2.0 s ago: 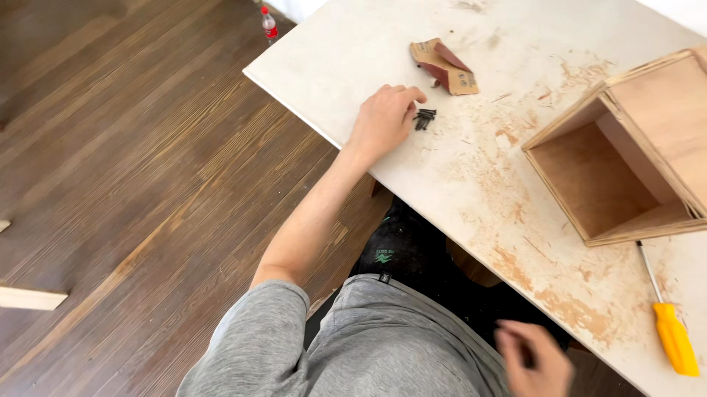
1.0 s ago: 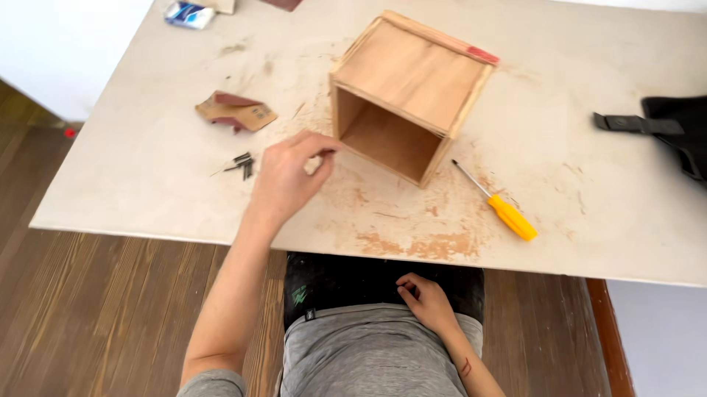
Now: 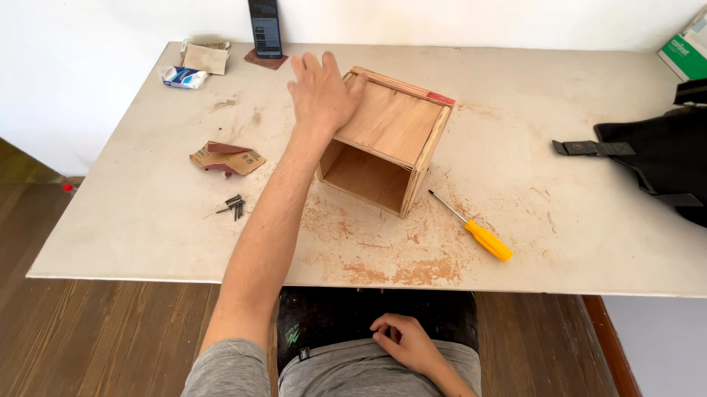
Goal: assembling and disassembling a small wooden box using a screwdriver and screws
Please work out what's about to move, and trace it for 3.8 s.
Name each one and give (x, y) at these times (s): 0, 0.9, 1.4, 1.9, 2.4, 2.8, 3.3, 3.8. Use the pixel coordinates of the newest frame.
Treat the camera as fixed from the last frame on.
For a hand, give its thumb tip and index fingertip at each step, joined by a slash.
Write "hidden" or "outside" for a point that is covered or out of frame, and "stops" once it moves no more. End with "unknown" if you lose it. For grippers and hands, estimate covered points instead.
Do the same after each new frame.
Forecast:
small plywood box: (384, 140) (382, 135) (378, 138) (328, 153) (328, 153) (328, 153) (332, 164) (328, 163)
left hand: (364, 73)/(331, 69) (333, 61)/(338, 63) (331, 58)/(334, 64) (356, 66)/(374, 47) (401, 164)/(433, 137) (407, 186)/(439, 140) (330, 141)/(310, 99) (331, 147)/(313, 93)
right hand: (375, 336)/(371, 333) (415, 159)/(438, 128) (428, 129)/(455, 106) (409, 178)/(413, 150) (413, 158)/(419, 150) (425, 165)/(424, 162) (422, 172)/(424, 165) (424, 166)/(427, 163)

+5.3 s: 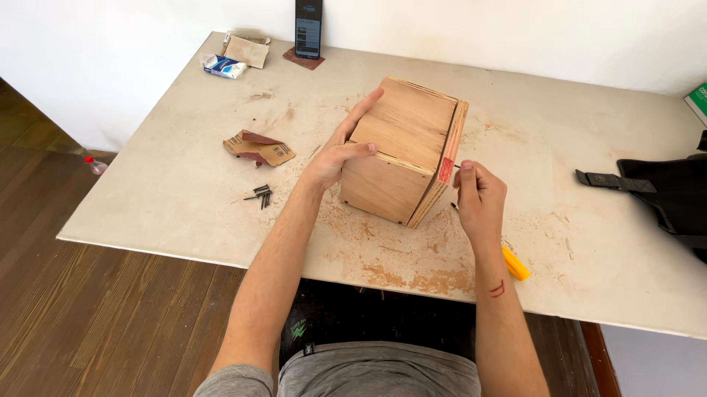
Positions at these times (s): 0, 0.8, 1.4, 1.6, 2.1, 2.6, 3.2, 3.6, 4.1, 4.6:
small plywood box: (402, 151) (387, 151) stops
yellow-handled screwdriver: (507, 255) (507, 255) (507, 255) (507, 255) (515, 231) (508, 208) (501, 205) (500, 206) stops
black screw: (457, 167) (446, 164) (439, 163) stops
left hand: (381, 155)/(383, 88) (374, 141)/(380, 91) (357, 113)/(367, 98) (355, 113)/(369, 97) (357, 112)/(372, 106) (361, 120)/(372, 107) (358, 114)/(358, 94) (496, 386)/(502, 362) (517, 365)/(510, 348) (430, 137)/(412, 128)
right hand: (468, 160)/(455, 188) (456, 161)/(450, 180) (451, 161)/(448, 179) (454, 169)/(445, 187) (526, 238)/(527, 232) (518, 221)/(521, 201) (511, 218)/(511, 199) (515, 221)/(526, 205) (517, 222)/(526, 209) (534, 213)/(520, 211)

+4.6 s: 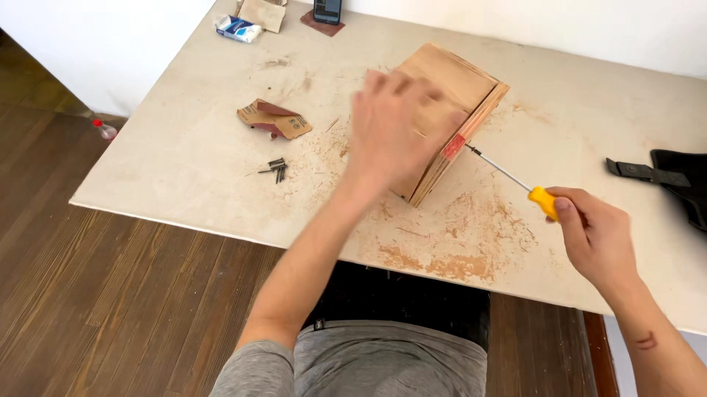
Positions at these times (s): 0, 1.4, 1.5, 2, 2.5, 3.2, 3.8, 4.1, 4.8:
small plywood box: (436, 119) (429, 118) (428, 117) (430, 119) (431, 118) (422, 121) (427, 123) stops
yellow-handled screwdriver: (537, 195) (531, 184) (537, 177) (548, 167) (547, 165) (539, 174) (547, 177) (552, 171) (547, 179)
left hand: (464, 111)/(443, 101) (391, 103)/(404, 73) (391, 102)/(404, 72) (396, 106)/(403, 77) (397, 107)/(404, 76) (407, 73)/(410, 61) (407, 73)/(421, 65) (405, 72)/(414, 64) (405, 73)/(407, 73)
right hand: (563, 198)/(546, 195) (530, 214)/(552, 187) (545, 204)/(579, 190) (570, 190)/(587, 173) (568, 187)/(596, 169) (567, 193)/(572, 169) (561, 201)/(568, 181) (560, 191)/(575, 175) (551, 202)/(565, 179)

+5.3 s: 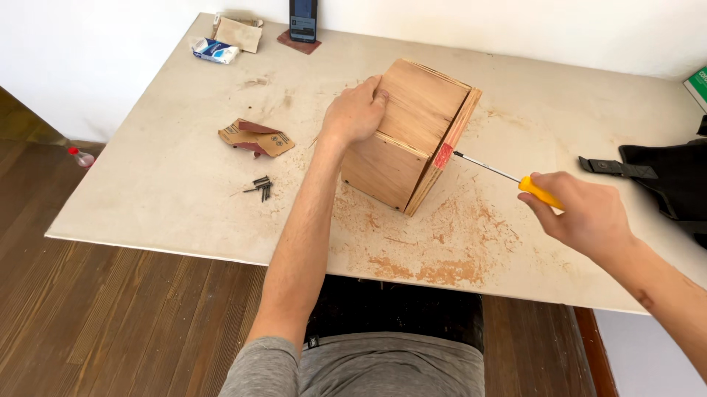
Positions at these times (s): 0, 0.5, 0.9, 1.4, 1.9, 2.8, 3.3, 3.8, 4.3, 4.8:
small plywood box: (408, 135) (409, 135) (406, 135) (408, 134) (407, 133) (409, 133) (409, 134) (422, 126) stops
yellow-handled screwdriver: (527, 184) (528, 185) (528, 181) (528, 178) (528, 176) (528, 175) (522, 180) (484, 223) stops
left hand: (382, 90)/(383, 86) (385, 89)/(385, 90) (383, 90)/(381, 86) (383, 87)/(382, 84) (384, 85)/(380, 79) (383, 88)/(381, 89) (384, 88)/(381, 89) (381, 87)/(377, 88) (346, 97)/(356, 91) (239, 267)/(243, 267)
right hand: (526, 196)/(536, 180) (524, 194)/(536, 187) (529, 179)/(545, 191) (526, 180)/(553, 191) (528, 184)/(539, 179) (523, 181)/(532, 187) (517, 185)/(523, 184) (479, 228)/(483, 218) (366, 228)/(360, 222) (272, 187)/(265, 184)

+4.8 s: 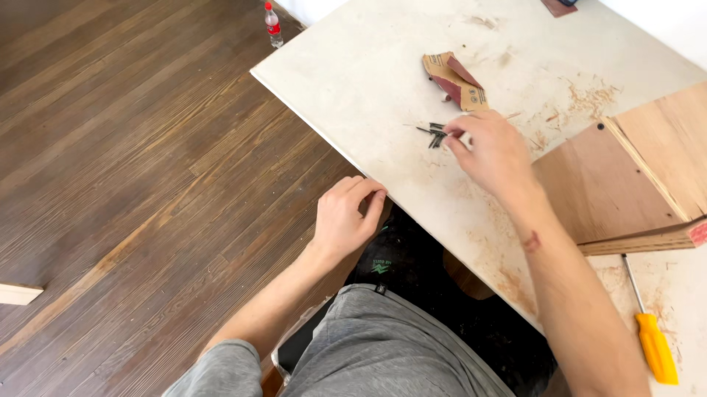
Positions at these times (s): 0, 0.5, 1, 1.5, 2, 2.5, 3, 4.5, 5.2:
small plywood box: (630, 176) (630, 176) (630, 176) (631, 164) (624, 164) (626, 164) (620, 163) stops
yellow-handled screwdriver: (647, 323) (647, 323) (647, 323) (647, 323) (647, 323) (653, 307) outside outside outside
black screw: (440, 133) (598, 166) outside outside outside outside stops
left hand: (381, 194)/(384, 196) (431, 239)/(436, 239) outside outside outside outside outside outside outside
right hand: (450, 139)/(446, 133) (459, 126)/(464, 120) outside outside outside (638, 319)/(668, 317) outside outside outside

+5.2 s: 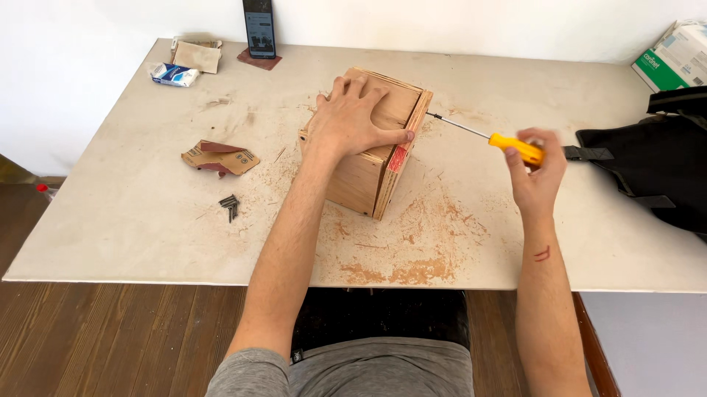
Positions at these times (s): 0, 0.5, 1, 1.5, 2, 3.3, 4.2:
right hand: (509, 144)/(518, 138) (506, 148)/(529, 134) (506, 149)/(524, 137) (513, 144)/(532, 134) (520, 138)/(512, 136) (523, 140)/(525, 130) (519, 142)/(520, 133)

